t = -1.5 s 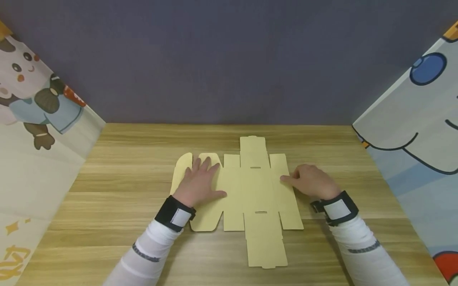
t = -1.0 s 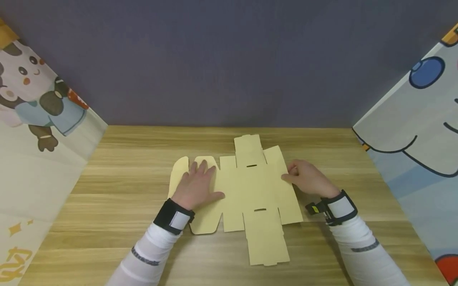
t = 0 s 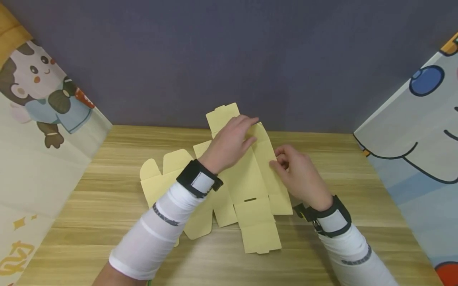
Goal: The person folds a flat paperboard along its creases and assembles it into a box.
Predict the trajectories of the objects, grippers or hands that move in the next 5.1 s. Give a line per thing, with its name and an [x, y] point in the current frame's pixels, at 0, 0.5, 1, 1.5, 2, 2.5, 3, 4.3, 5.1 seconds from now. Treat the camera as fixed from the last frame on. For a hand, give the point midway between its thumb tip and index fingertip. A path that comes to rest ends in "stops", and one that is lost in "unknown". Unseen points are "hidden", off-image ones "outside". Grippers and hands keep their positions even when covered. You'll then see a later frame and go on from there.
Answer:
yellow paperboard box: [228, 183] [230, 181] [230, 181] [229, 182] [230, 179] [231, 177] [233, 180] [247, 192] [246, 194]
left hand: [259, 128] [259, 141] [261, 153] [259, 146] [216, 140] [216, 152] [218, 160] [227, 178] [217, 177]
right hand: [275, 159] [276, 159] [276, 159] [275, 159] [279, 157] [281, 155] [276, 148] [248, 160] [247, 171]

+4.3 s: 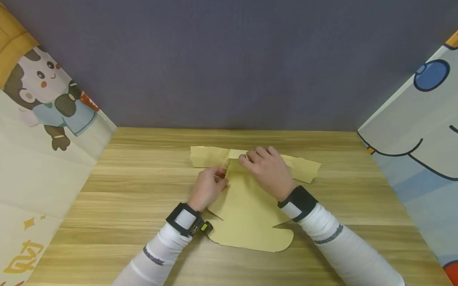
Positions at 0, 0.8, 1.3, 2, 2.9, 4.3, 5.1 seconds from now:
yellow paperboard box: [249, 191] [248, 193] [249, 194] [247, 192] [248, 192] [230, 201] [229, 202]
left hand: [229, 177] [219, 177] [204, 157] [211, 165] [224, 177] [226, 166] [221, 164]
right hand: [249, 159] [249, 170] [249, 169] [250, 163] [250, 166] [236, 180] [235, 181]

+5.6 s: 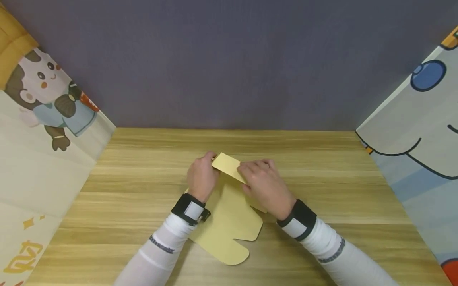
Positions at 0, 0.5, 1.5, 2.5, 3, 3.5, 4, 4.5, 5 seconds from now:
yellow paperboard box: [230, 202] [242, 198] [244, 174] [257, 161] [260, 166] [258, 167] [258, 173] [257, 172] [264, 174]
left hand: [218, 162] [235, 159] [214, 147] [222, 153] [228, 159] [226, 159] [228, 160] stops
right hand: [243, 177] [253, 160] [263, 162] [271, 134] [262, 145] [259, 153] [251, 135] [247, 141] [243, 153]

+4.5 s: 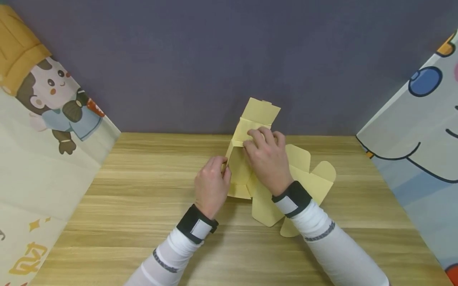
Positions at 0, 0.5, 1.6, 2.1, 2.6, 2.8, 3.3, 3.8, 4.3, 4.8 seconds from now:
yellow paperboard box: [258, 175] [264, 177] [265, 177] [263, 179] [261, 181] [261, 184] [264, 184] stops
right hand: [248, 145] [244, 157] [278, 115] [260, 136] [257, 153] [250, 164] [250, 152] [255, 150] stops

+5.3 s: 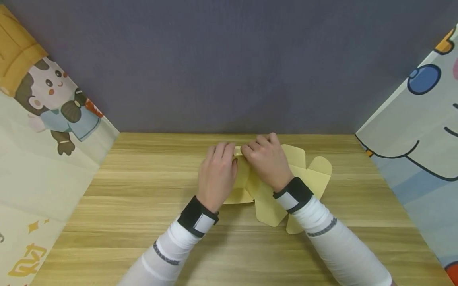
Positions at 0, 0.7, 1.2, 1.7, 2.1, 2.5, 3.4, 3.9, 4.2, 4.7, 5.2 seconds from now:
yellow paperboard box: [263, 184] [258, 163] [254, 150] [249, 151] [245, 155] [243, 162] [242, 167] stops
left hand: [236, 154] [221, 148] [212, 153] [214, 161] [222, 169] [221, 175] [219, 180] [208, 151] [209, 147] [208, 148] [214, 149]
right hand: [249, 151] [253, 158] [255, 192] [261, 176] [270, 177] [269, 179] [268, 183] [268, 179] [268, 176] [281, 148] [275, 148]

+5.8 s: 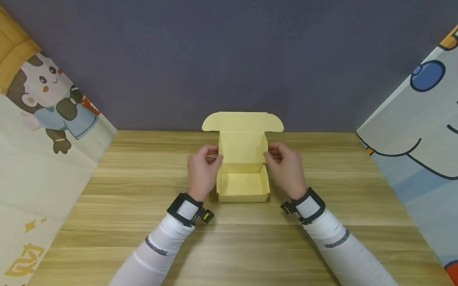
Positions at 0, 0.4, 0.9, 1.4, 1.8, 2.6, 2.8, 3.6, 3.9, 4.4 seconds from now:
yellow paperboard box: [243, 164] [244, 162] [244, 161] [245, 169] [245, 174] [244, 174] [244, 175] [243, 179] stops
left hand: [222, 152] [226, 158] [225, 160] [218, 166] [211, 166] [220, 172] [220, 171] [222, 174] [222, 175] [225, 179]
right hand: [269, 150] [265, 156] [268, 158] [277, 162] [282, 160] [271, 166] [271, 168] [268, 174] [267, 175] [267, 178]

